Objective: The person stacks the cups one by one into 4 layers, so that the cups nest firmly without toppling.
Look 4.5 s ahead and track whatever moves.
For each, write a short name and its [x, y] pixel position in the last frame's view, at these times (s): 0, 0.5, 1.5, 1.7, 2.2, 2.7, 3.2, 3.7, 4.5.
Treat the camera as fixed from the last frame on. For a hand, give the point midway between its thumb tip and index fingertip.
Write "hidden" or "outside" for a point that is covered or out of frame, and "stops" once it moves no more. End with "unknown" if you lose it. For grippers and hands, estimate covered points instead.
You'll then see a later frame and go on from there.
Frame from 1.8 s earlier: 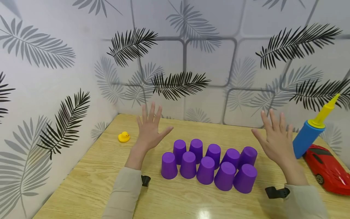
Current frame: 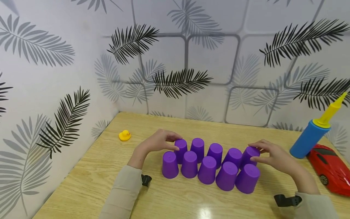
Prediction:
purple plastic cup: [180, 150] [179, 143] [192, 128] [195, 131] stops
purple plastic cup: [250, 156] [250, 156] [252, 156] [251, 156] [252, 156] [251, 156] [252, 153] [237, 139] [214, 135]
left hand: [181, 142] [179, 134] [191, 122] [193, 125] [194, 125] [194, 125] [181, 127] [171, 150] [171, 155]
right hand: [244, 149] [244, 149] [246, 149] [246, 149] [246, 149] [246, 149] [249, 146] [239, 135] [217, 129]

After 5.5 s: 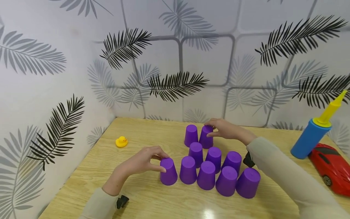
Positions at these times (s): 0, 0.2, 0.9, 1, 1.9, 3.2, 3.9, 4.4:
purple plastic cup: [168, 172] [168, 172] [168, 171] [168, 171] [184, 124] [222, 139] stops
left hand: [169, 161] [169, 161] [169, 160] [169, 160] [178, 120] [223, 133] [221, 129] [222, 130]
right hand: [204, 130] [204, 130] [233, 137] [239, 142] [243, 170] stops

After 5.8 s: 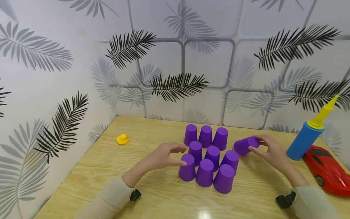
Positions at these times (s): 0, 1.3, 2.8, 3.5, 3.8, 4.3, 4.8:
purple plastic cup: [246, 146] [235, 142] stops
purple plastic cup: [187, 168] [187, 168] [183, 121] [195, 120] [197, 120] [199, 120] [200, 119]
left hand: [186, 153] [188, 157] [177, 116] [191, 114] [194, 113] [199, 112] [200, 112]
right hand: [246, 140] [233, 133] [232, 151] [228, 155] stops

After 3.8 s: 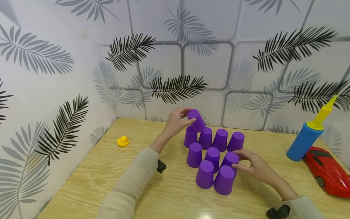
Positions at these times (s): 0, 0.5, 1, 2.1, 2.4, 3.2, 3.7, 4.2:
purple plastic cup: [230, 161] [230, 162] [230, 162] [249, 149] [251, 138] [239, 126] [235, 125] [233, 125]
left hand: [193, 114] [198, 113] [200, 113] [187, 131] [191, 142] [194, 145] stops
right hand: [228, 156] [228, 156] [228, 156] [251, 143] [255, 134] [241, 122] [236, 119] [231, 118]

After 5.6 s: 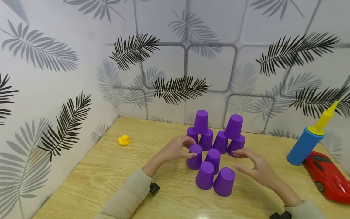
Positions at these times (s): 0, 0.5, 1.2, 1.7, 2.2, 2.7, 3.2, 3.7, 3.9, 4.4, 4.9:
purple plastic cup: [194, 157] [196, 134] [219, 119] [219, 125] [218, 125] stops
purple plastic cup: [224, 182] [224, 181] [224, 181] [224, 182] [224, 182] [224, 182] [224, 182] [224, 181] [228, 181] [245, 161] [254, 131]
left hand: [195, 147] [194, 128] [216, 115] [219, 121] [218, 119] [217, 116] [217, 115] [214, 112] [208, 111] [201, 140] [204, 162]
right hand: [230, 155] [224, 168] stops

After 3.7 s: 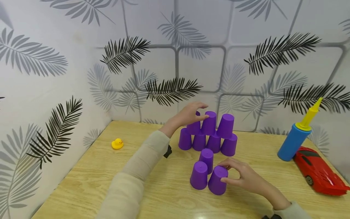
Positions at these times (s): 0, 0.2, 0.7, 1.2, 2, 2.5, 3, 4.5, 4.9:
purple plastic cup: [218, 180] [221, 179] [237, 159] [244, 129] [233, 104] [226, 104] [223, 105] stops
purple plastic cup: [199, 175] [199, 175] [199, 175] [199, 175] [199, 176] [198, 176] [198, 175] [189, 168] [183, 136]
left hand: [206, 112] [200, 112] [194, 140] [197, 161] [199, 163] [198, 164] [198, 164] [190, 155] [180, 127]
right hand: [217, 168] [220, 166] [239, 151] [250, 128] [236, 100] [228, 98] [223, 96] [231, 116] [217, 137]

